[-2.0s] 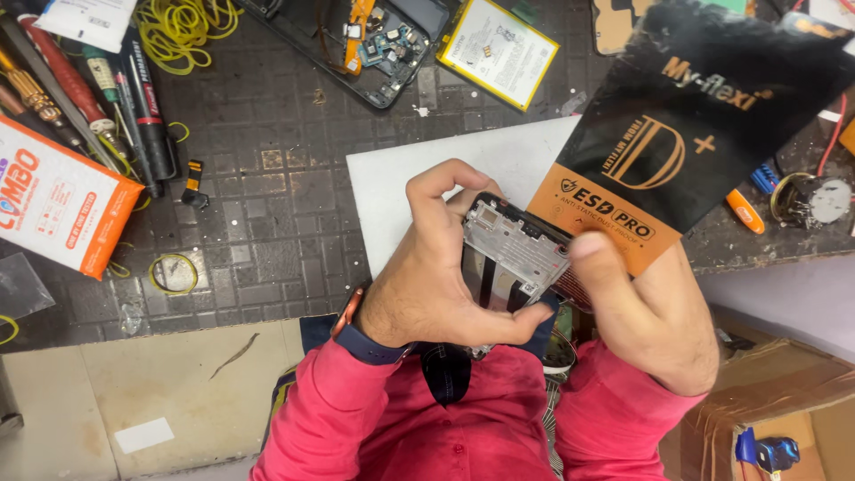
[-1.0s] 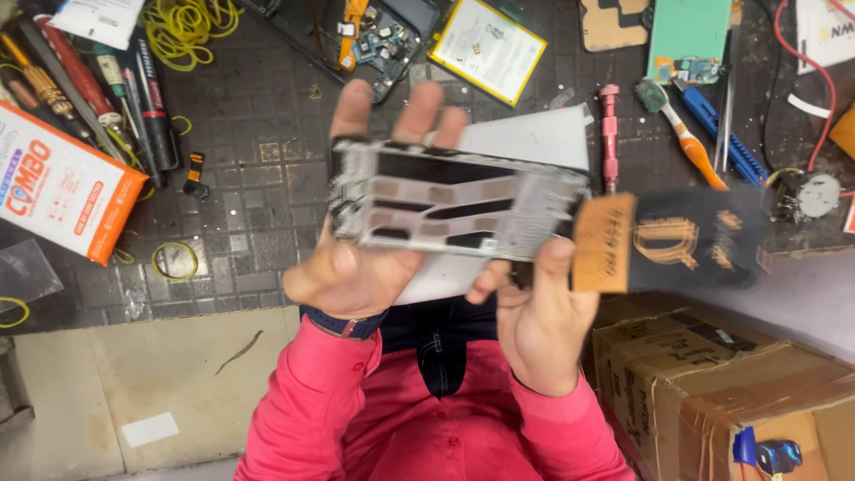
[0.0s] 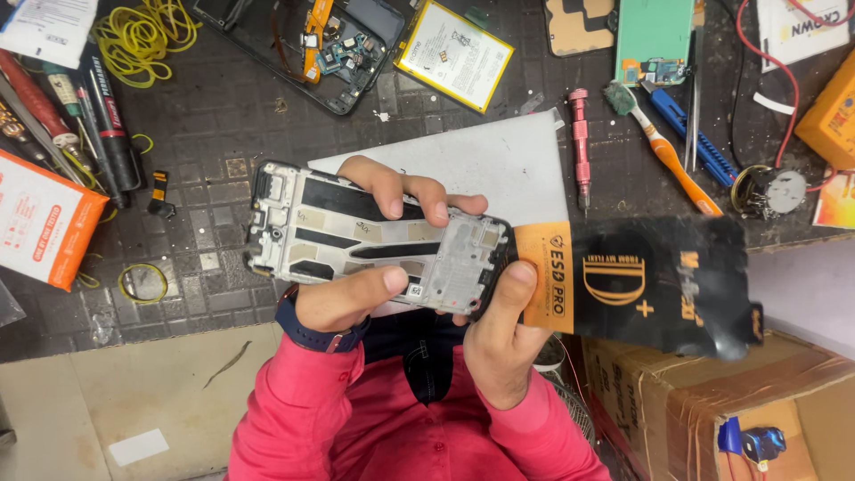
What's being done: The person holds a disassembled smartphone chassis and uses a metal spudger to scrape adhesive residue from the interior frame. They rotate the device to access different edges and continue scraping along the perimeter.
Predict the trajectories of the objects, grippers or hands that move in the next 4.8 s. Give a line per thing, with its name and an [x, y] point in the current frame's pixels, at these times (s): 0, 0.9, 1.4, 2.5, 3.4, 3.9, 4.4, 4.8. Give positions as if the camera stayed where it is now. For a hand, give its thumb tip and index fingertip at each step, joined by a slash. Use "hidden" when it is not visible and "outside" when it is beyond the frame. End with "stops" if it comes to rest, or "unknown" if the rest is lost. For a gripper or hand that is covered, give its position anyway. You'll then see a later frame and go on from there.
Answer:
smartphone chassis frame: [378, 240] [351, 239] [362, 239] [381, 223] [409, 245] [414, 249] [393, 239] [403, 243]
black and orange ESD Pro card: [625, 283] [596, 276] [598, 259] [571, 330] [592, 286] [605, 270] [562, 242] [564, 223]
left hand: [399, 271]/[389, 216] [347, 260]/[372, 225] [344, 249]/[399, 234] [282, 150]/[394, 105] [335, 146]/[439, 129] [350, 147]/[444, 134] [317, 150]/[413, 120] [329, 148]/[440, 145]
right hand: [520, 265]/[478, 258] [494, 270]/[469, 274] [506, 280]/[478, 272] [483, 300]/[448, 292] [482, 268]/[473, 246] [481, 247]/[475, 220] [463, 267]/[453, 245] [467, 263]/[463, 217]

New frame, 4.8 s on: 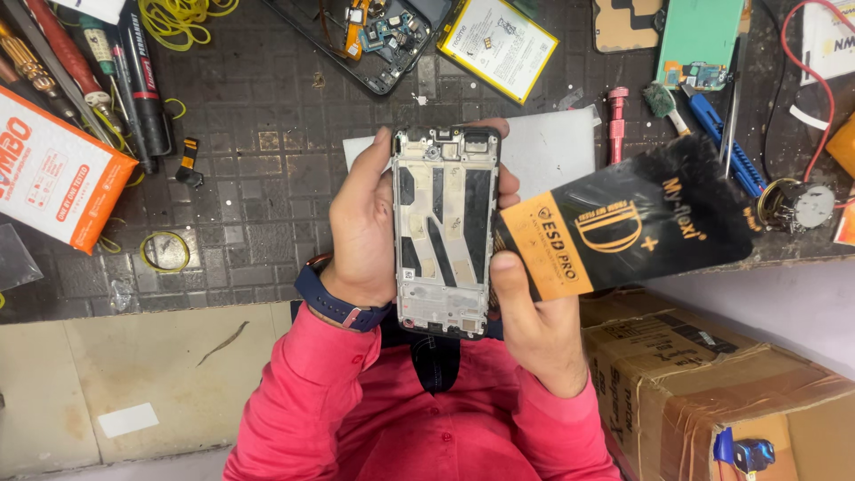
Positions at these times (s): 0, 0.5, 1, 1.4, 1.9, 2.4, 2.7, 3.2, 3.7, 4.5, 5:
smartphone chassis frame: [445, 231] [452, 224] [454, 206] [492, 180] [458, 177] [402, 173] [409, 181] [413, 196] [444, 209] stops
black and orange ESD Pro card: [621, 224] [650, 190] [640, 153] [685, 170] [651, 183] [741, 127] [767, 84] stops
phone display panel with teal back: hidden hidden hidden hidden [476, 183] [440, 166] [441, 176] [446, 185] [525, 195] [680, 163] [746, 106]
left hand: [379, 125]/[493, 133] [386, 132]/[487, 139] [386, 142]/[450, 132] [510, 265]/[452, 115] [463, 253]/[447, 107] [412, 233]/[448, 102] [415, 234]/[457, 112] [432, 225]/[468, 125] [443, 240]/[496, 181] [435, 245]/[493, 144] [433, 247]/[497, 149]
right hand: [505, 257]/[503, 210] [522, 215]/[517, 169] [522, 184]/[521, 154] [540, 190]/[558, 143] [513, 222]/[514, 177] [730, 189]/[772, 155] [528, 269]/[625, 216] [488, 278]/[491, 260] [599, 260]/[625, 257] [809, 242]/[741, 208] [765, 192]/[777, 141]

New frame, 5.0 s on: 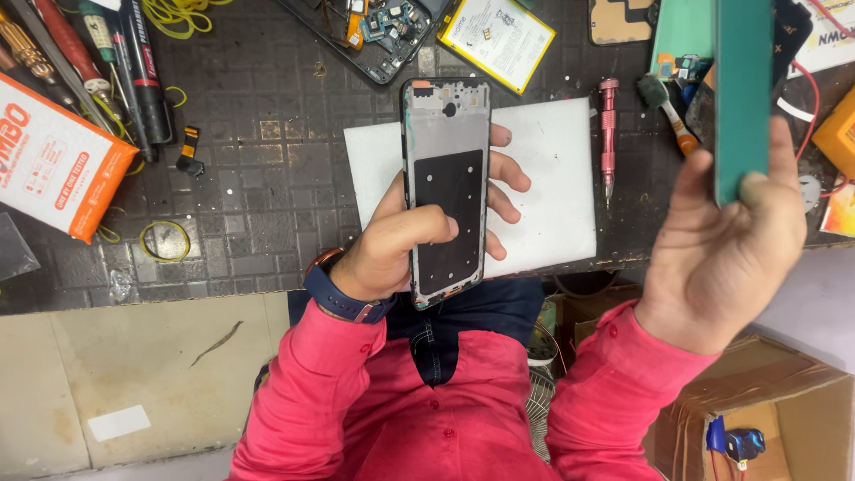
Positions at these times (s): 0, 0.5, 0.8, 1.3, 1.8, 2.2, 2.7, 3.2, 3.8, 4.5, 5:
smartphone chassis frame: [446, 191] [460, 193] [460, 194] [448, 190] [443, 188] [449, 192] [470, 185] [463, 189] [453, 186] [461, 185] [474, 180]
phone display panel with teal back: [743, 94] [612, 17] stops
pink precision screwdriver: [608, 139] [608, 139] [608, 139] [612, 135] [604, 126] [603, 112] [629, 111] stops
left hand: [439, 231]/[502, 134] [442, 227]/[520, 138] [439, 228]/[508, 139] [439, 221]/[500, 141] [441, 217]/[495, 134] [443, 219]/[496, 139] [456, 211]/[494, 141] [469, 204]/[504, 148] [470, 204]/[506, 138] [471, 181]/[504, 139] [498, 173]/[506, 133]
right hand: [764, 174]/[775, 125] [696, 109]/[725, 70] [626, 193]/[654, 178] [609, 194]/[623, 188] [697, 187]/[703, 185] [635, 161]/[640, 165] [633, 172]/[633, 185] [675, 185]/[675, 190] [642, 182]/[641, 175] [639, 183]/[638, 181] [596, 231]/[569, 207]

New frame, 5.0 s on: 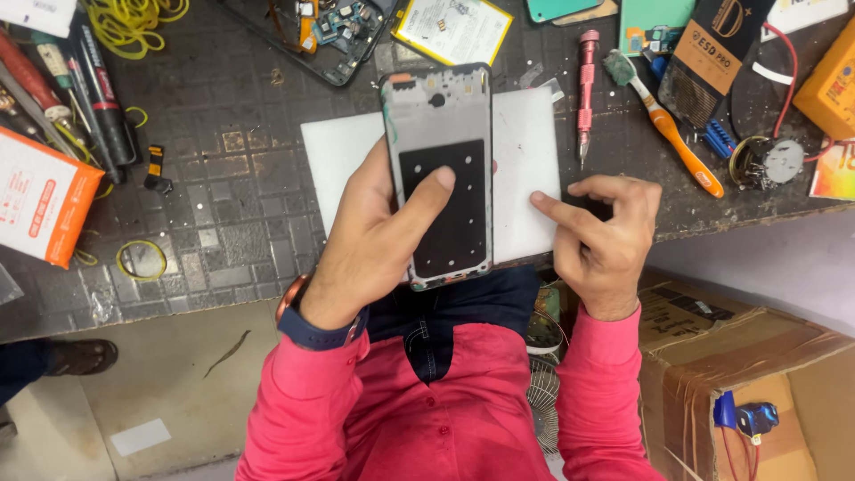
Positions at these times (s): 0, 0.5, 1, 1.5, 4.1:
flat metal tweezer-like spudger: [29, 110] [29, 110] [29, 110] [29, 110] outside
orange and white Combo box: [40, 198] [40, 198] [40, 198] outside hidden
left hand: [449, 168]/[457, 127] [438, 182]/[379, 121] [101, 162]/[80, 153] [70, 162]/[48, 153] [17, 176]/outside
right hand: [572, 218]/[539, 196] [568, 214]/[542, 202] [571, 209]/[551, 205] [570, 213]/[553, 205] [592, 210]/[595, 186]

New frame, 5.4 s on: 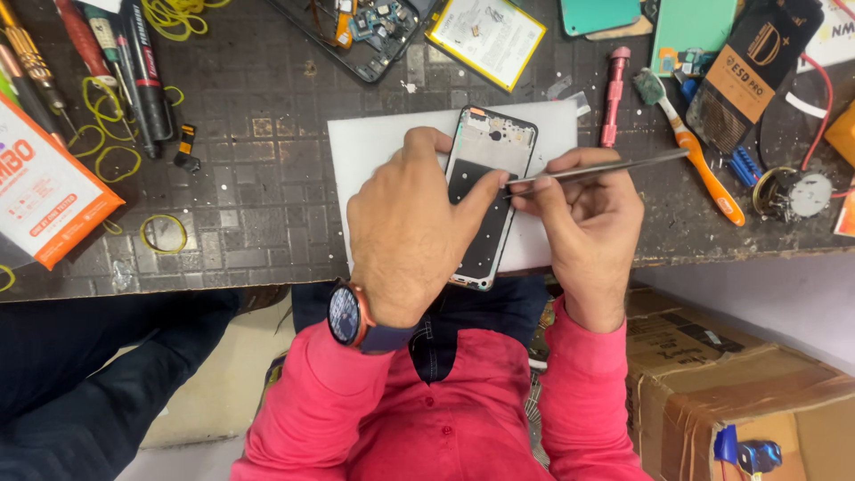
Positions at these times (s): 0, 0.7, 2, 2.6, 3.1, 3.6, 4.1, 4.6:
smartphone chassis frame: [482, 198] [440, 175] stops
flat metal tweezer-like spudger: [597, 168] [604, 187] [551, 216] [561, 191] [528, 182] [494, 173] [476, 165] [524, 191]
left hand: [495, 176]/[439, 152] [438, 125]/[403, 127] [452, 142]/[423, 86] [450, 140]/[424, 85] [449, 137]/[415, 79] [456, 137]/[421, 62] [451, 143]/[420, 69] [451, 138]/[417, 68]
right hand: [542, 178]/[557, 164] [563, 182]/[564, 169] [503, 192]/[508, 194] [521, 185]/[522, 185] [512, 199]/[513, 189] [490, 196]/[499, 192] [489, 191]/[505, 197] [499, 232]/[510, 231]

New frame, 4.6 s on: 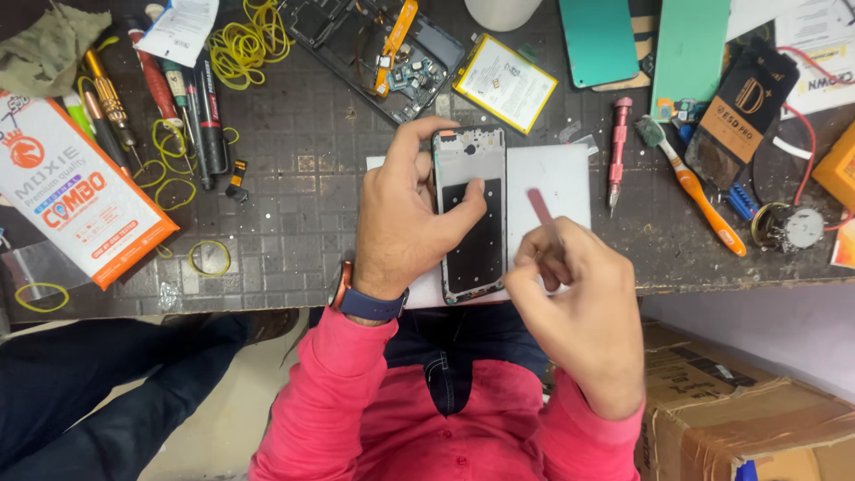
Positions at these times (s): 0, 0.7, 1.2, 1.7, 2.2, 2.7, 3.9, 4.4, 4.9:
flat metal tweezer-like spudger: [548, 227] [534, 239] [523, 223] [569, 245] [528, 243] [568, 220] [528, 186] [538, 185] [552, 168]
right hand: [525, 265]/[534, 264] [520, 257]/[528, 244] [518, 249]/[529, 252] [541, 266]/[542, 261] [517, 263]/[523, 257] [534, 239]/[538, 236] [519, 219]/[532, 220] [516, 218]/[524, 218] [557, 203]/[535, 196]

